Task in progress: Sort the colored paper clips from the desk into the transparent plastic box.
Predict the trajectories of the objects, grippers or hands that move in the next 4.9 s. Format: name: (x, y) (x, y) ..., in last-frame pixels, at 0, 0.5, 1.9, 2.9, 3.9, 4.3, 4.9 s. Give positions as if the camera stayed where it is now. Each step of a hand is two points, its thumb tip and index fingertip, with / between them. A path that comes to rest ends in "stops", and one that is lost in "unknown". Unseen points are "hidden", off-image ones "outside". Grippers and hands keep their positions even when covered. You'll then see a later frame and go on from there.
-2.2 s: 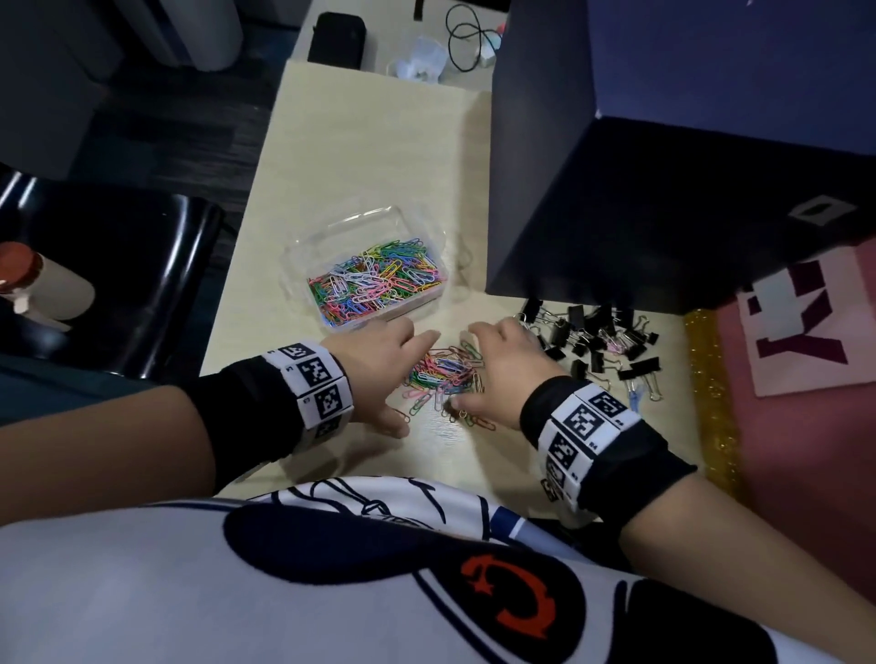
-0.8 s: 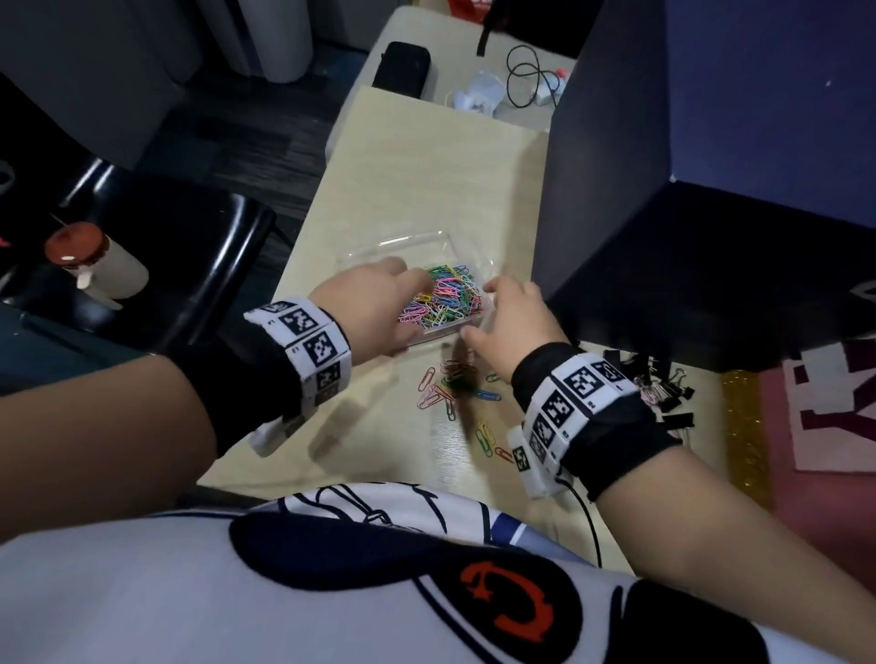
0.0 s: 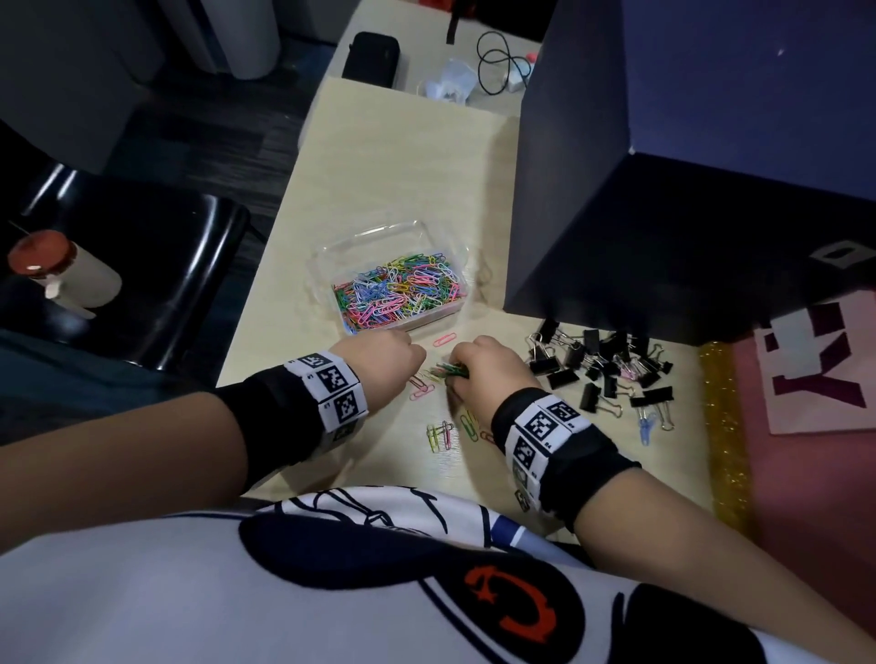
bunch of colored paper clips: (441, 372) (416, 283) (432, 417) (427, 407) (421, 289) (401, 292) (401, 292)
left hand: (396, 366)/(398, 368) (390, 281)/(390, 270) (407, 341)/(401, 334) (402, 369)/(398, 371) (410, 327)/(407, 305) (424, 408)/(411, 396) (394, 357)/(389, 357)
right hand: (455, 375)/(449, 361) (436, 300)/(443, 270) (455, 358)/(450, 353) (424, 455)/(456, 384) (458, 344)/(465, 333) (460, 377)/(452, 367) (455, 352)/(459, 342)

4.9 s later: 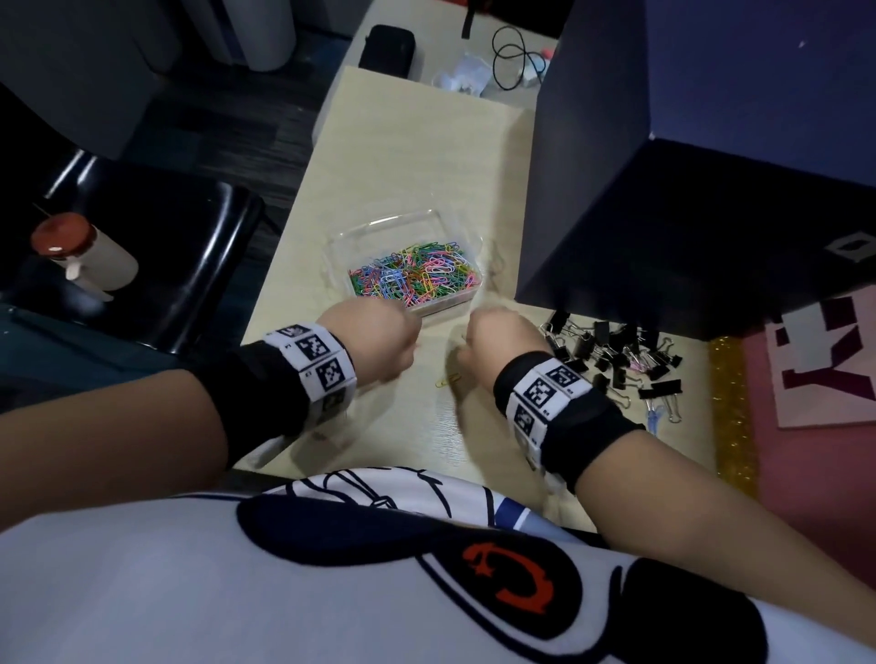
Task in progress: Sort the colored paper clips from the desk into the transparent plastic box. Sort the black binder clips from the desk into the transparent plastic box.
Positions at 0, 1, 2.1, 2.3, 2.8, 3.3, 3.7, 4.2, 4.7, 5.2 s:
transparent plastic box: (405, 264) (405, 264) (416, 272) (413, 271) (412, 274) (419, 360) (434, 358) (456, 354) (466, 344) (502, 346)
left hand: (407, 341)/(402, 342) (454, 347)/(448, 349) (379, 306)/(393, 305) (358, 296)/(374, 294) (362, 287)/(343, 269) (377, 289)/(387, 269) (392, 298)/(376, 300) (451, 360)/(438, 270) (448, 336)/(442, 255) (541, 384)/(558, 358)
right hand: (467, 339)/(471, 329) (566, 356)/(590, 333) (475, 355)/(463, 341) (483, 367)/(476, 355) (460, 310)/(466, 316) (483, 319)/(482, 284) (516, 333)/(519, 318) (520, 345)/(527, 337) (570, 358)/(610, 325) (582, 386)/(640, 358)

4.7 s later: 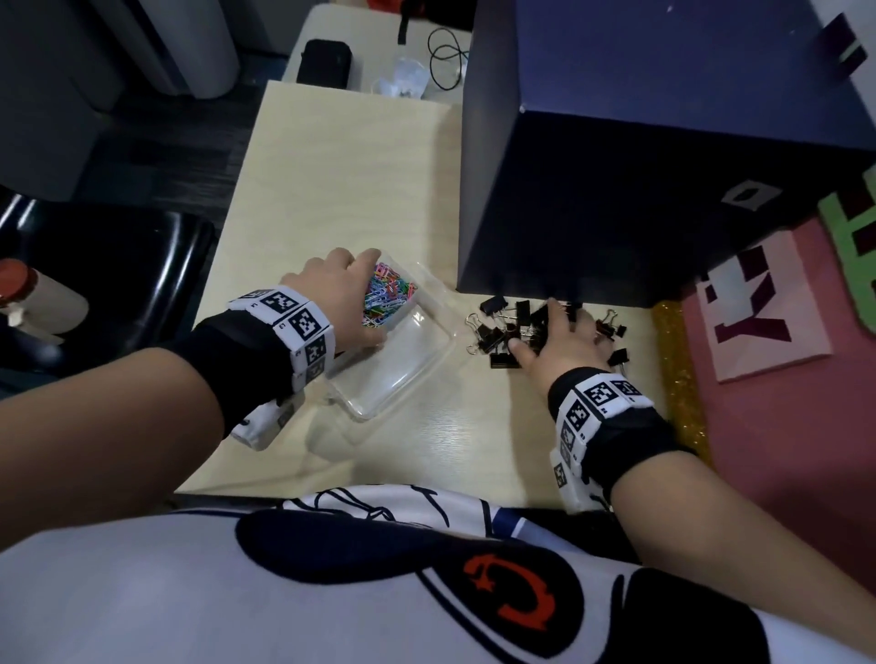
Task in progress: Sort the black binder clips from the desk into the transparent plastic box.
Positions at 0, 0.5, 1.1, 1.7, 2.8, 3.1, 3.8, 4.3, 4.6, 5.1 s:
bunch of black binder clips: (539, 331) (543, 344) (530, 339) (460, 335) (526, 344) (531, 345) (453, 328) (547, 348) (552, 348) (540, 352)
left hand: (388, 333)/(374, 254) (485, 369)/(502, 342) (476, 376)/(504, 350) (419, 335)/(438, 320) (475, 382)/(487, 372) (493, 385)/(500, 364) (421, 347)/(411, 339) (490, 386)/(531, 360) (492, 366)/(516, 343) (494, 371)/(506, 349)
right hand: (514, 341)/(551, 304) (529, 366)/(584, 332) (542, 365)/(541, 337) (486, 316)/(493, 310) (531, 360)/(535, 342) (549, 333)/(536, 329) (470, 286)/(465, 286) (539, 386)/(591, 363) (559, 380)/(553, 353) (547, 349)/(556, 331)

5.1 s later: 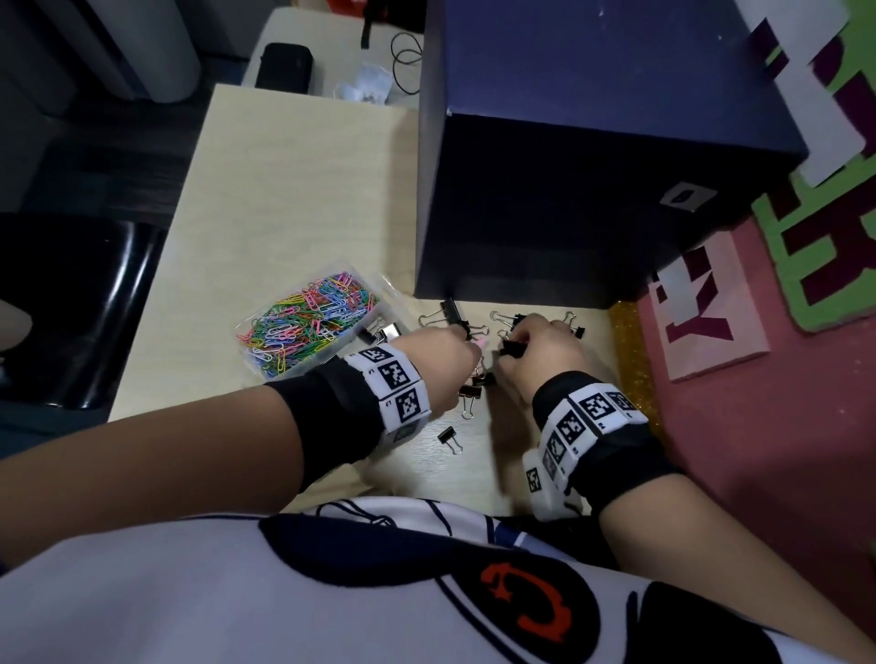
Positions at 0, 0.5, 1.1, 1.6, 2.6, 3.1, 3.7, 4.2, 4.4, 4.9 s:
transparent plastic box: (326, 335) (326, 335) (326, 335) (326, 335) (326, 335) (326, 335) (326, 335) (326, 335) (326, 335) (305, 303)
bunch of black binder clips: (490, 359) (362, 345) (346, 358) (326, 368) (360, 353) (360, 353) (457, 355) (349, 349) (305, 325) (305, 325)
left hand: (449, 379)/(463, 355) (345, 358)/(349, 341) (337, 348)/(339, 334) (294, 341)/(297, 340) (368, 341)/(362, 345) (445, 418)/(464, 410) (442, 402)/(446, 380) (338, 364)/(328, 347) (366, 385)/(349, 360) (320, 345)/(330, 344)
right hand: (504, 354)/(513, 336) (387, 328)/(385, 306) (379, 350)/(383, 347) (376, 350)/(377, 344) (464, 303)/(471, 294) (473, 364)/(496, 316) (468, 365)/(477, 368) (397, 327)/(393, 320) (411, 313)/(415, 307) (446, 385)/(442, 350)

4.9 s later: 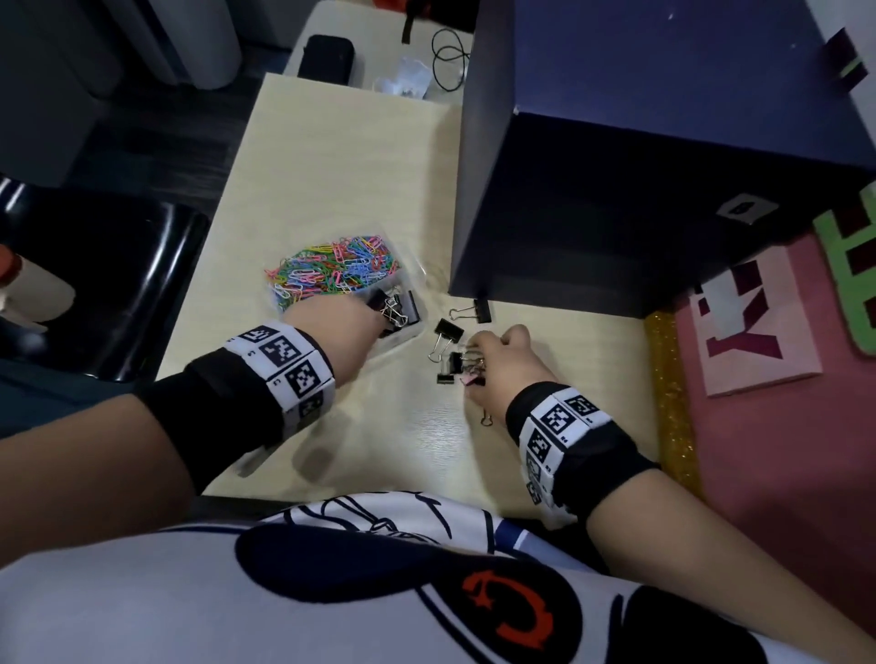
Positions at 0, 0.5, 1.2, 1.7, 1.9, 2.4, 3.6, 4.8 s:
bunch of black binder clips: (393, 307) (393, 307) (370, 304) (342, 316) stops
left hand: (357, 335)/(366, 335) (419, 388)/(433, 370) (376, 344)/(370, 319) (398, 367)/(414, 348) (401, 382)/(430, 368) (413, 382)/(420, 361) (422, 377)/(427, 358) (303, 254)/(302, 227)
right hand: (477, 384)/(473, 348) (467, 371)/(477, 350) (409, 311)/(418, 300) (442, 323)/(457, 298) (441, 366)/(450, 318) (456, 360)/(462, 350) (466, 380)/(458, 368) (415, 327)/(416, 324)

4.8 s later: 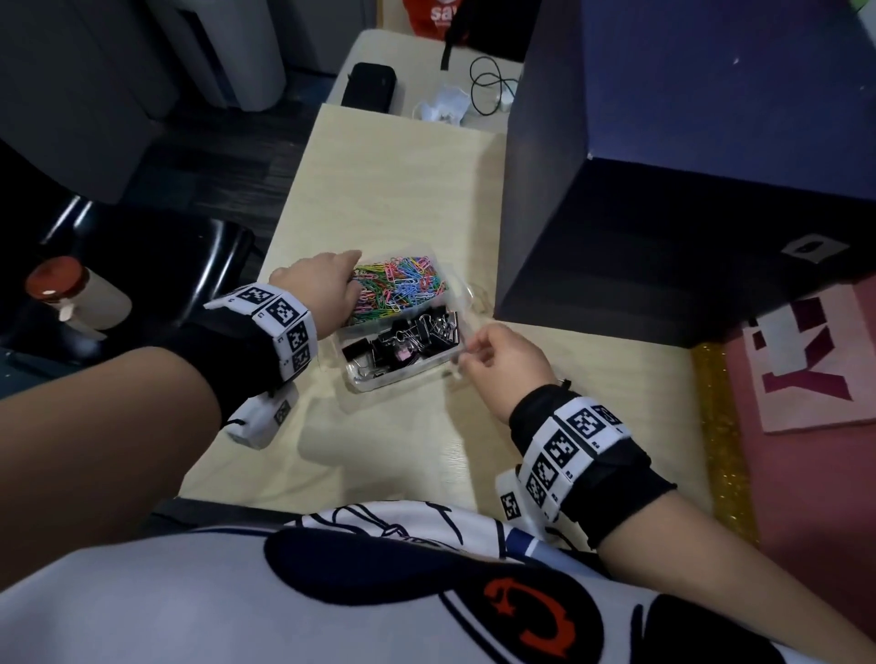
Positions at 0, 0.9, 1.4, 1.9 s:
transparent plastic box: (394, 318) (411, 365) (425, 370) (458, 396)
left hand: (359, 278)/(357, 251) (350, 328)/(339, 338) (364, 346)/(355, 355) (395, 378)/(388, 390)
right hand: (465, 352)/(465, 348) (568, 418)/(561, 397) (614, 427)/(617, 428) (510, 392)/(513, 395)

